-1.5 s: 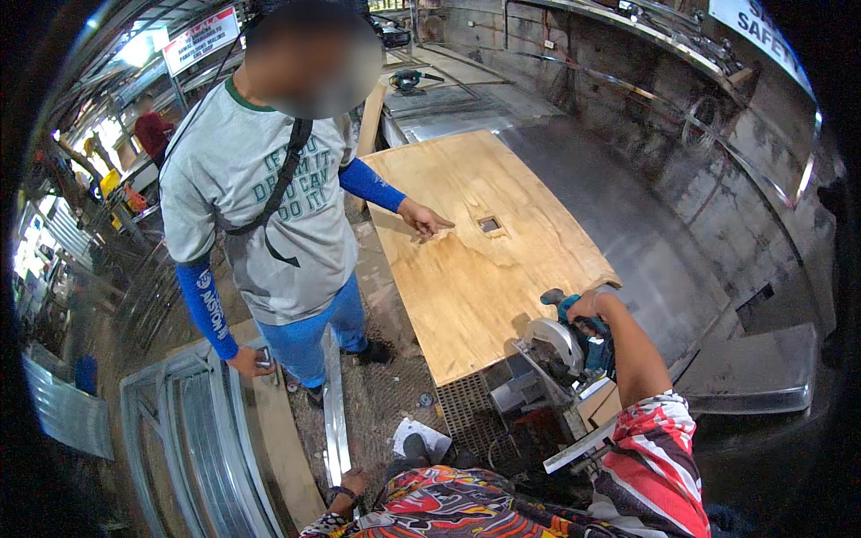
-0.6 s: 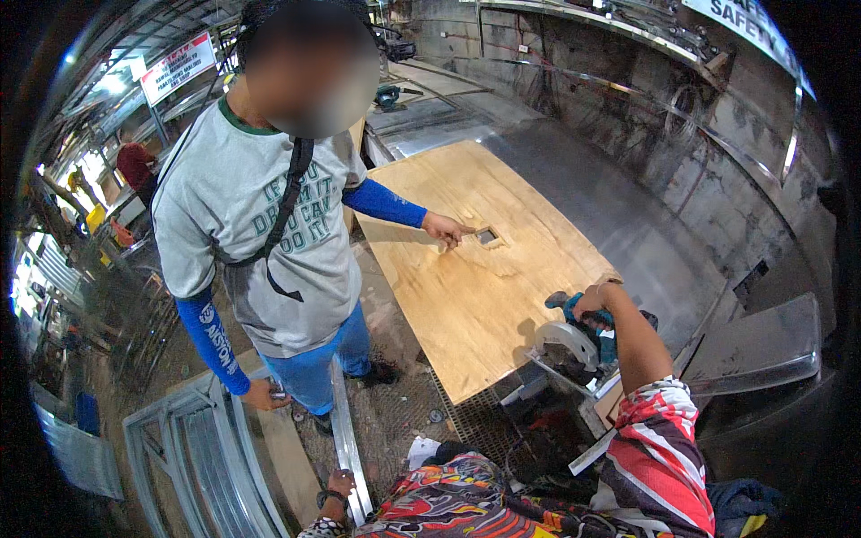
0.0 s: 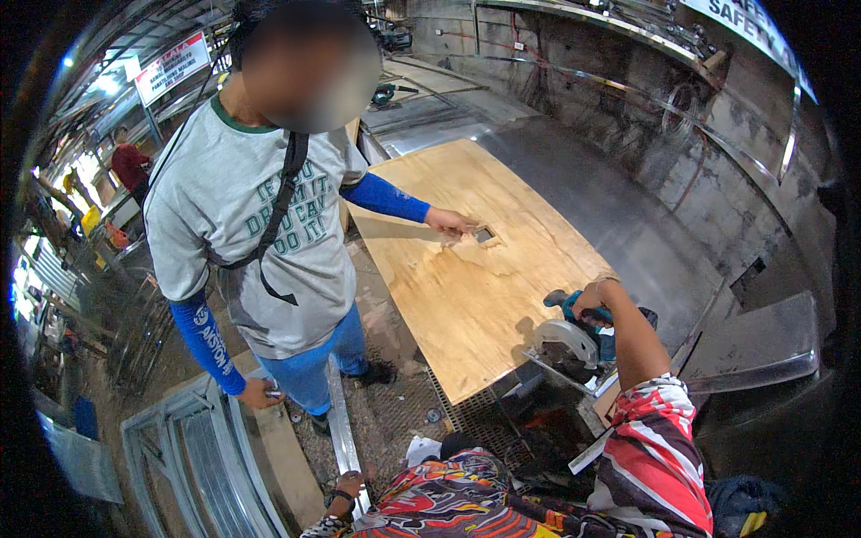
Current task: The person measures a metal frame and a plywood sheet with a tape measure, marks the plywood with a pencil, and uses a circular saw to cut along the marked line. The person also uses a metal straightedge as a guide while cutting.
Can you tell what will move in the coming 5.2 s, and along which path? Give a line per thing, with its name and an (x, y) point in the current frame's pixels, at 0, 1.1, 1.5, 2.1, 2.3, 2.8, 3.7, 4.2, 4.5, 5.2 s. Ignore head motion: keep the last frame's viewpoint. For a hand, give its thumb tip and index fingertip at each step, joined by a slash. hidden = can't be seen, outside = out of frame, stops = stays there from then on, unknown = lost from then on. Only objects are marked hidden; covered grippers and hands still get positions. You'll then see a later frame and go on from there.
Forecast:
teal cordless circular saw: (579, 343) (578, 342) (579, 342) (591, 348) (562, 334) (570, 337) (581, 342) (575, 345) (576, 343) (582, 340)
left hand: (360, 472)/(363, 470) (368, 470)/(375, 474) (370, 472)/(370, 471) (401, 468)/(403, 464) (401, 470)/(403, 467) (403, 485)/(405, 483) (434, 373)/(439, 373) (445, 378)/(444, 373) (448, 378)/(445, 374) (457, 372)/(455, 369)
right hand: (578, 321)/(585, 324) (581, 322)/(589, 319) (584, 324)/(590, 324) (567, 313)/(574, 310) (536, 311)/(543, 309) (525, 318)/(531, 318) (587, 330)/(591, 330) (581, 331)/(590, 340) (581, 331)/(588, 340) (590, 325)/(595, 332)

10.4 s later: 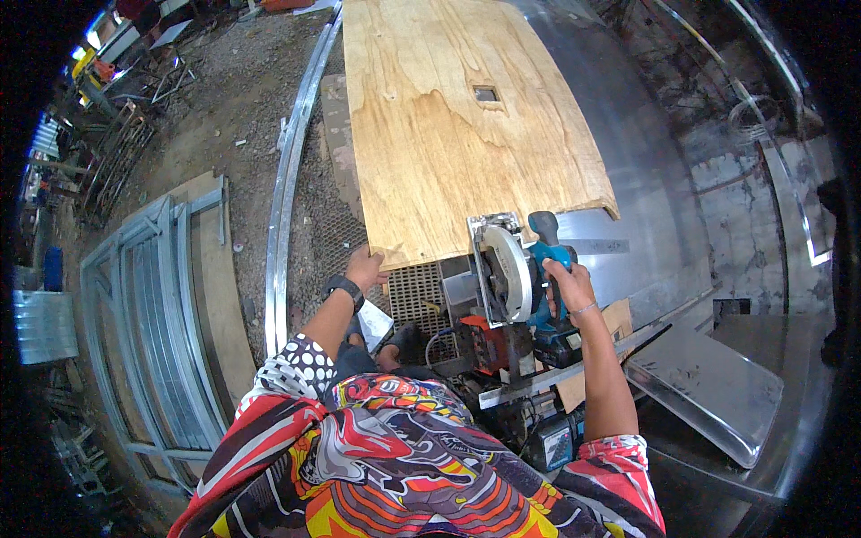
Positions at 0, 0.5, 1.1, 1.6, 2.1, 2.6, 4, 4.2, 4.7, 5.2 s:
left hand: (380, 252)/(383, 248) (383, 254)/(386, 250) (386, 259)/(387, 250) (386, 260)/(387, 253) (389, 266)/(389, 255) (390, 265)/(391, 257) (396, 275)/(396, 265) (396, 276)/(396, 265) (399, 282)/(398, 269) (387, 263)/(387, 257)
right hand: (546, 261)/(550, 278) (547, 261)/(550, 277) (549, 261)/(551, 275) (549, 264)/(549, 277) (548, 264)/(551, 280) (544, 274)/(548, 283) (547, 275)/(552, 281) stops

